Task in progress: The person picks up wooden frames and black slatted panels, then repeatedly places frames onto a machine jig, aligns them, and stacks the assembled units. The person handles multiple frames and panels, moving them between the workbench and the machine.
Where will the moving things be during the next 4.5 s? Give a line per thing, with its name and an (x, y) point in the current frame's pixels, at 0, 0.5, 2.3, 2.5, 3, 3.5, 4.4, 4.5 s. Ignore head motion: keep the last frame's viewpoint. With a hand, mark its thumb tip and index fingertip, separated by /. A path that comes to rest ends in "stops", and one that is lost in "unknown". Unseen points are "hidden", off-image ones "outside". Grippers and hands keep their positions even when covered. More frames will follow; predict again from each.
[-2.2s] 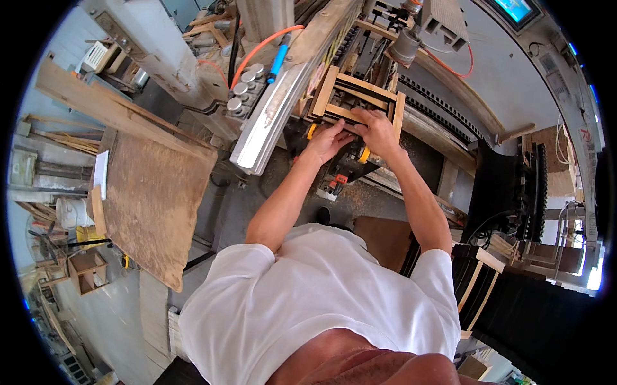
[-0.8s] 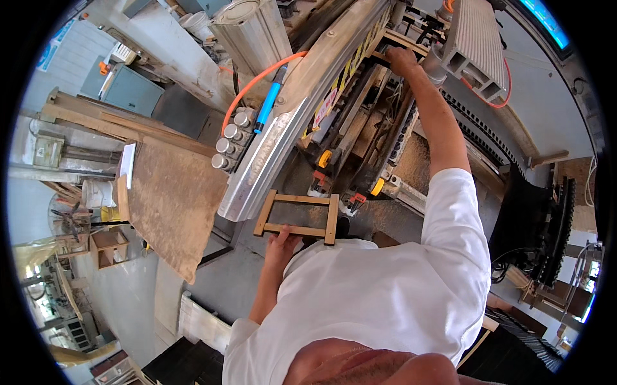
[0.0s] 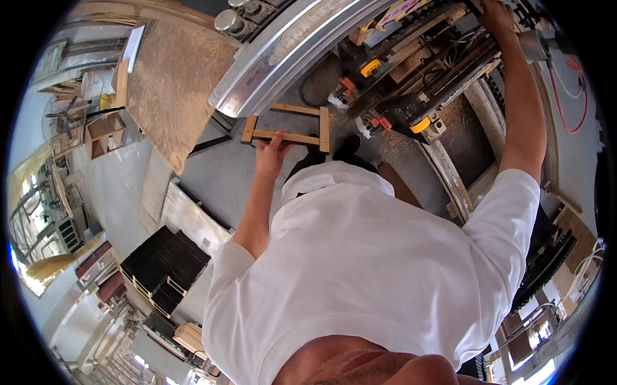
light wooden frame: (287, 125) (273, 130) (220, 59) (217, 62) stops
light wooden frame: (487, 10) (484, 4) hidden hidden (499, 25) (499, 25) (490, 20) (483, 25)
light wooden frame: (433, 326) (433, 326) (433, 326) (433, 326) (441, 315) (452, 325) (507, 246) (518, 204)
left hand: (279, 133)/(283, 132) (270, 135)/(272, 135) (214, 78)/(213, 73) (217, 76)/(218, 72) (315, 140)/(319, 137) (398, 101)/(402, 101) (477, 16)/(469, 20) (471, 23)/(462, 26)
right hand: (487, 16)/outside (483, 16)/outside (320, 175)/(331, 166) (346, 207)/(361, 199) (414, 326)/(419, 331) (403, 354)/(414, 356) (480, 291)/(493, 284) (495, 251)/(507, 240)

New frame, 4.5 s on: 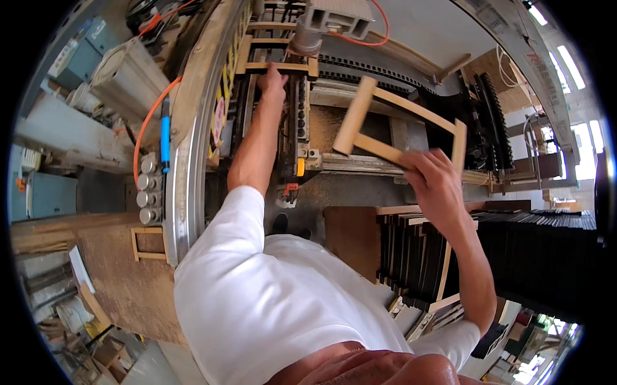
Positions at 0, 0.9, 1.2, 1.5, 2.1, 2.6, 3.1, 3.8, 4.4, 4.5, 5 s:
light wooden frame: (276, 57) (275, 176) (248, 227) (227, 236) (233, 232) (232, 231) (232, 226) (233, 234) (237, 221) (237, 225) (236, 238)
light wooden frame: (403, 129) (281, 92) (273, 74) (275, 74) (275, 51) (272, 40) (272, 38) (266, 39) (266, 37) stops
left hand: (271, 63)/(270, 70) (267, 185)/(267, 175) (240, 243)/(241, 232) (223, 250)/(223, 240) (223, 250)/(223, 243) (224, 250)/(224, 244) (225, 243)/(226, 239) (227, 249)/(228, 246) (227, 235)/(228, 232) (227, 236)/(228, 234) (236, 248)/(236, 246)
right hand: (411, 174)/(407, 160) (289, 112)/(286, 101) (282, 90)/(273, 82) (282, 88)/(273, 81) (272, 65)/(264, 58) (272, 53)/(265, 49) (270, 48)/(266, 47) (262, 51)/(254, 44) (261, 43)/(254, 33) (260, 48)/(252, 37) (267, 53)/(258, 48)

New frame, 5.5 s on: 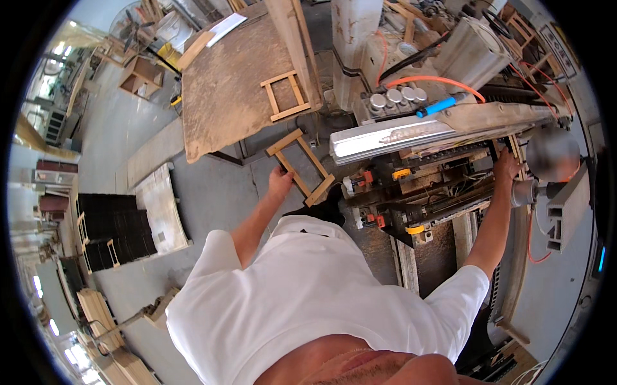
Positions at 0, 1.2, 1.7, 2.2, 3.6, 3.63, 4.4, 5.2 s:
light wooden frame: (301, 167) (289, 98) (284, 95) stops
light wooden frame: (505, 156) hidden hidden (497, 211) hidden hidden hidden hidden
left hand: (292, 171)/(291, 168) (280, 102)/(276, 105) (306, 158)/(310, 152) (331, 226)/(336, 223) (385, 293)/(393, 292) (385, 294)/(393, 294) (391, 286)/(394, 287) (388, 286)/(388, 287)
right hand: (503, 160)/(506, 148) (352, 233)/(364, 227) (354, 278)/(373, 277) outside (314, 344)/(325, 333) (314, 344)/(326, 332) (316, 340)/(324, 323) (317, 337)/(323, 323)

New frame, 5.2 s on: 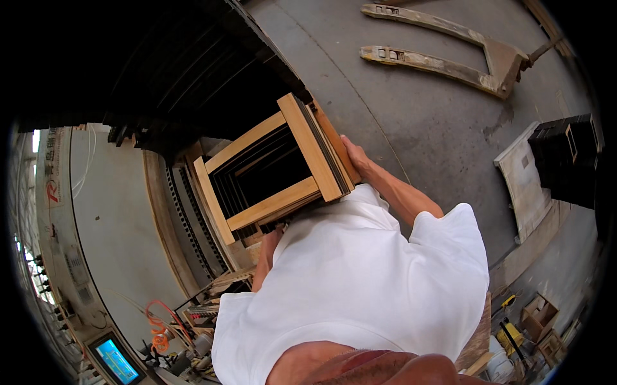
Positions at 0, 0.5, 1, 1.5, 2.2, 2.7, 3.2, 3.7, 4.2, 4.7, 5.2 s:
light wooden frame: (264, 169) (264, 169) (264, 169) (264, 169) (264, 169) (264, 169) (264, 169) (264, 169) (238, 177) (185, 250) (209, 336)
left hand: (284, 226)/(283, 222) (286, 225)/(282, 218) (287, 224)/(281, 215) (288, 224)/(279, 215) (313, 216)/(304, 214) (311, 214)/(323, 206) (329, 233)/(338, 226) (364, 237)/(370, 236) (323, 300)/(322, 293) (230, 340)/(232, 330) (235, 333)/(239, 328)
right hand: (342, 138)/(341, 150) (344, 138)/(341, 150) (344, 138)/(342, 152) (343, 139)/(340, 155) (379, 129)/(383, 140) (413, 131)/(413, 140) (386, 133)/(390, 139) (355, 202)/(342, 188) (259, 190)/(245, 180) (217, 249)/(204, 255) (220, 328)/(215, 333)

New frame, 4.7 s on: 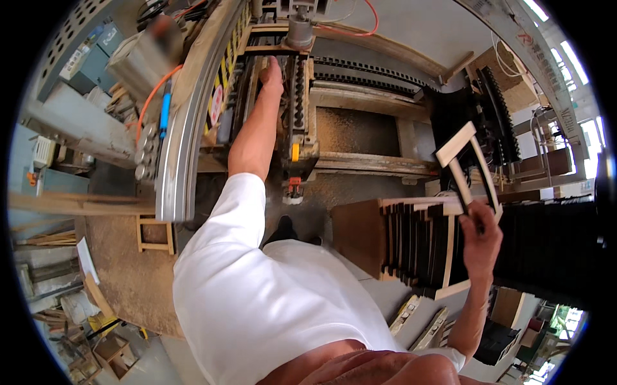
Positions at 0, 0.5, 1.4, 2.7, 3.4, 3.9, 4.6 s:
light wooden frame: (274, 40) (272, 57) (275, 139) (232, 223) (235, 224) (238, 230) (227, 239)
light wooden frame: (470, 175) (358, 80) (286, 77) (272, 40) (277, 37) (276, 38) (272, 38)
left hand: (272, 58)/(278, 65) (274, 68)/(274, 73) (275, 155)/(274, 145) (235, 241)/(235, 238) (241, 242)/(240, 240) (241, 244)/(241, 242) (234, 248)/(234, 245)
right hand: (467, 218)/(473, 208) (377, 117)/(373, 105) (289, 96)/(287, 85) (274, 47)/(271, 46) (274, 47)/(272, 46) (275, 46)/(267, 41) (272, 43)/(268, 41)

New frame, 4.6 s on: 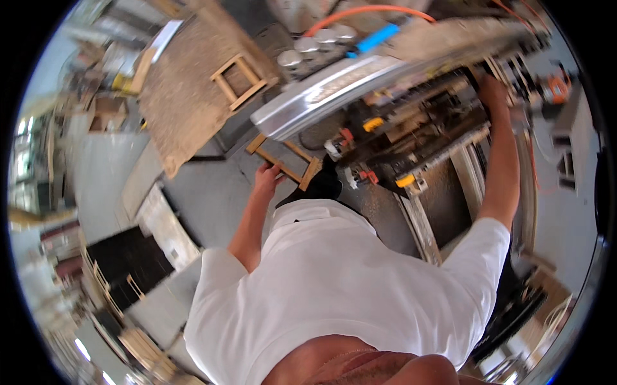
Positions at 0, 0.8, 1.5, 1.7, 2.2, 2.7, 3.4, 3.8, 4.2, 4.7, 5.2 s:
light wooden frame: (283, 160) (231, 103) (237, 77) stops
light wooden frame: (487, 79) (494, 95) (493, 91) stops
light wooden frame: hidden hidden (380, 364) (380, 364) (380, 364) (380, 364) (388, 353) (394, 352) (393, 356) (399, 361) (481, 244)
short stack of black-edged wooden frames: (374, 327) (374, 327) (374, 327) (374, 327) (374, 327) (374, 327) (377, 329) (383, 334) (380, 340) stops
left hand: (278, 163)/(280, 160) (222, 113)/(224, 110) (250, 99)/(241, 90) (252, 104)/(246, 100) (257, 95)/(252, 87) (364, 261)/(382, 254) (387, 276)/(395, 272) (392, 282)/(400, 279) (392, 284)/(400, 278) (352, 217)/(356, 214) (472, 111)/(466, 114)
right hand: (486, 85)/(485, 80) (486, 85)/(492, 83) (323, 216)/(330, 213) (321, 225)/(330, 223) (321, 283)/(331, 284) (327, 302)/(332, 312) (334, 301)/(335, 305) (342, 308)/(343, 312) (333, 310)/(336, 314) (383, 364)/(388, 369) (455, 263)/(467, 261)

